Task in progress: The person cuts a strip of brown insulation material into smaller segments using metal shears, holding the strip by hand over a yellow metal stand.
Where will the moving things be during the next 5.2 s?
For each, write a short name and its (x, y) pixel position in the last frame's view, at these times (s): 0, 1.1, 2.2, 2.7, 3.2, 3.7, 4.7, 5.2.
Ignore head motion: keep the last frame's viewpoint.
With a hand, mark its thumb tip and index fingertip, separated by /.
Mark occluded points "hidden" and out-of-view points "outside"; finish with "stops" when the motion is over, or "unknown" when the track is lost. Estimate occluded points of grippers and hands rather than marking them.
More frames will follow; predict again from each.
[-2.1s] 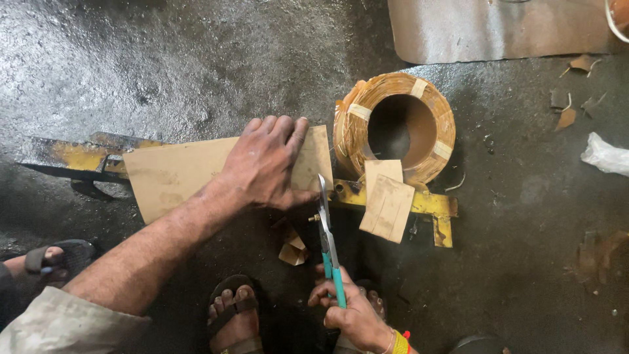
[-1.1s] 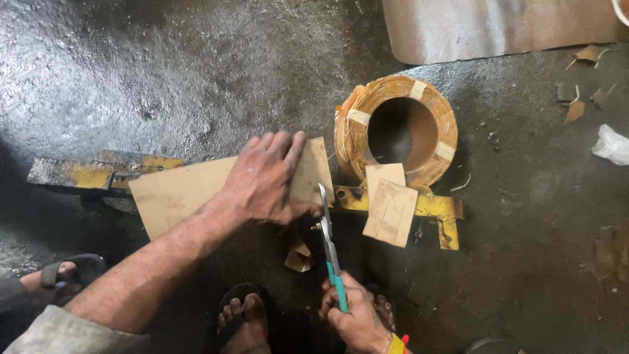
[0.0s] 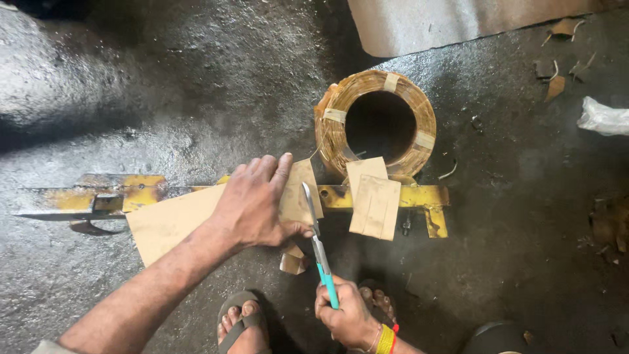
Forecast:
metal shears with teal handles: (318, 246) (328, 240) (328, 247) (302, 236) (306, 238) (335, 234) (313, 250) (310, 242)
long brown insulation strip: (221, 211) (160, 173) (187, 180) (188, 181) (190, 187) (189, 186) (203, 172) (214, 185)
left hand: (308, 237)/(283, 152) (219, 207)/(205, 119) (245, 219)/(239, 142) (245, 221)/(240, 143) (239, 208)/(238, 144) (243, 209)/(239, 144) (276, 184)/(245, 118) (285, 202)/(257, 135)
right hand: (322, 310)/(325, 313) (346, 316)/(334, 310) (335, 327)/(327, 321) (320, 300)/(325, 312) (321, 304)/(322, 312) (338, 314)/(333, 311) (327, 330)/(309, 309) (317, 322)/(300, 301)

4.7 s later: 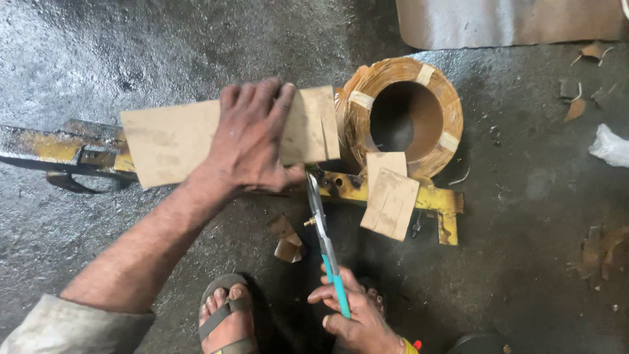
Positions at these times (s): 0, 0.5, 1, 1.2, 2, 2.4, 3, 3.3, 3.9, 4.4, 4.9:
metal shears with teal handles: (323, 239) (324, 231) (324, 230) (325, 230) (321, 227) (320, 224) (311, 220) (311, 220) (315, 227) (316, 229) (315, 233)
long brown insulation strip: (228, 136) (239, 153) (240, 155) (245, 158) (251, 160) (255, 163) (256, 166) (243, 134) (257, 144) (255, 147) (254, 152)
left hand: (308, 164)/(284, 83) (314, 186)/(296, 105) (314, 196)/(302, 109) (316, 191)/(304, 108) (290, 198)/(289, 112) (306, 222)/(295, 121) (304, 213)/(288, 114) (288, 173)/(279, 85) (310, 187)/(289, 98) (312, 197)/(290, 104) (309, 198)/(293, 107)
right hand: (329, 324)/(313, 300) (323, 316)/(306, 291) (327, 303)/(310, 290) (324, 295)/(321, 298) (319, 297)/(316, 300) (317, 292)/(313, 292) (314, 287)/(309, 286) (316, 296)/(304, 289) (315, 309)/(302, 296) (312, 310)/(297, 294) (313, 304)/(308, 304)

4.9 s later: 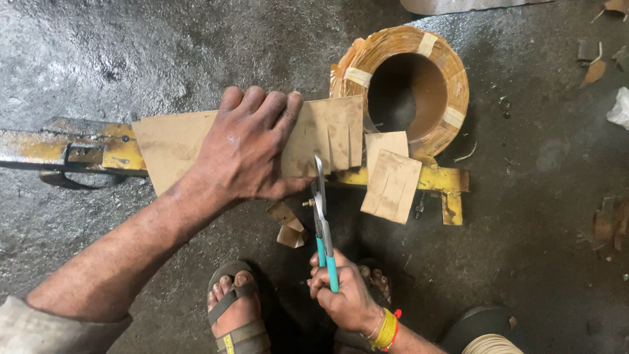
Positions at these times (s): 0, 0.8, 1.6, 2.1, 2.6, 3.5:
metal shears with teal handles: (321, 222) (318, 219) (315, 226) (316, 228) (298, 223) (332, 266)
long brown insulation strip: (248, 146) (261, 153) (241, 182) (248, 202) (226, 208) outside
small slit brown insulation piece: hidden hidden (323, 162) (323, 173) (321, 187) (317, 211)
left hand: (310, 190)/(286, 93) (316, 200)/(296, 104) (312, 218)/(286, 129) (320, 234)/(296, 149) (295, 231)/(278, 142) outside
right hand: (323, 294)/(317, 294) (320, 286)/(314, 289) (321, 287)/(317, 292) (318, 282)/(318, 287) (313, 284)/(316, 285) (348, 264)/(355, 243)

